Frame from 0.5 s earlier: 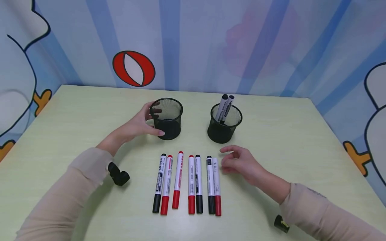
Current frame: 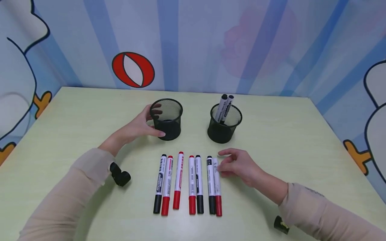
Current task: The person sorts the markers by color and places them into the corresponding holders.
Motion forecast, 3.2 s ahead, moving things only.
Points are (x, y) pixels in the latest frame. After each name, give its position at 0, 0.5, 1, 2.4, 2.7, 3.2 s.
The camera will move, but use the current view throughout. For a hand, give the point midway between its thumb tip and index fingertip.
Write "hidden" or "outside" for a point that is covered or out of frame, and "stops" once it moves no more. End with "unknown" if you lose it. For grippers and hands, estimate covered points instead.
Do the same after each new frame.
white marker with red cap: (218, 187) (218, 186) (220, 186) (225, 177) (223, 170) (219, 155)
right hand: (215, 157) (213, 160) (213, 161) (218, 151) (217, 145) (214, 129)

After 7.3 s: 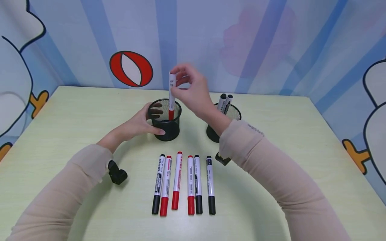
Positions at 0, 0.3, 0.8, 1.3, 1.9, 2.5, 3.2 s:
white marker with red cap: (172, 98) (172, 102) (172, 114) (172, 118) stops
right hand: (173, 83) (173, 89) (171, 103) (171, 108) (170, 109) (171, 108) (178, 106)

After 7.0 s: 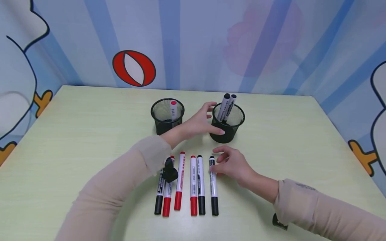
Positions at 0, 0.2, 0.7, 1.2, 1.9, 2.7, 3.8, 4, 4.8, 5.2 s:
white marker with black cap: (213, 185) (213, 185) (215, 186) (217, 187) (227, 174) (242, 116) (237, 113) (238, 114) (235, 116) (235, 116)
right hand: (210, 157) (209, 157) (208, 160) (210, 160) (222, 145) (245, 95) (240, 100) (240, 101) (237, 103) (237, 103)

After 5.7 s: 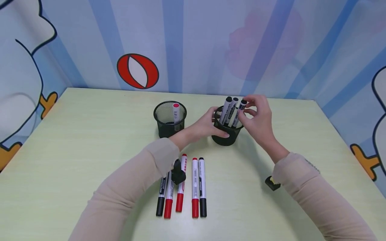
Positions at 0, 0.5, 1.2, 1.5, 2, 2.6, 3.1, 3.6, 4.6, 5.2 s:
right hand: (238, 107) (240, 107) (241, 109) (237, 117) (218, 144) (210, 157) (205, 158) (200, 162) (199, 162) (201, 164)

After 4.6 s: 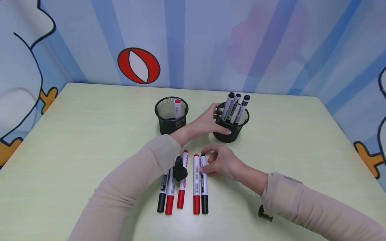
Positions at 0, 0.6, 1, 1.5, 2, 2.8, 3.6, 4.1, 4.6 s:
white marker with black cap: (204, 183) (209, 186) (209, 187) (214, 189) (222, 185) (235, 152) (248, 121) (252, 108) (256, 98)
right hand: (200, 158) (202, 161) (200, 163) (204, 164) (213, 159) (230, 127) (246, 100) (252, 90) (256, 82)

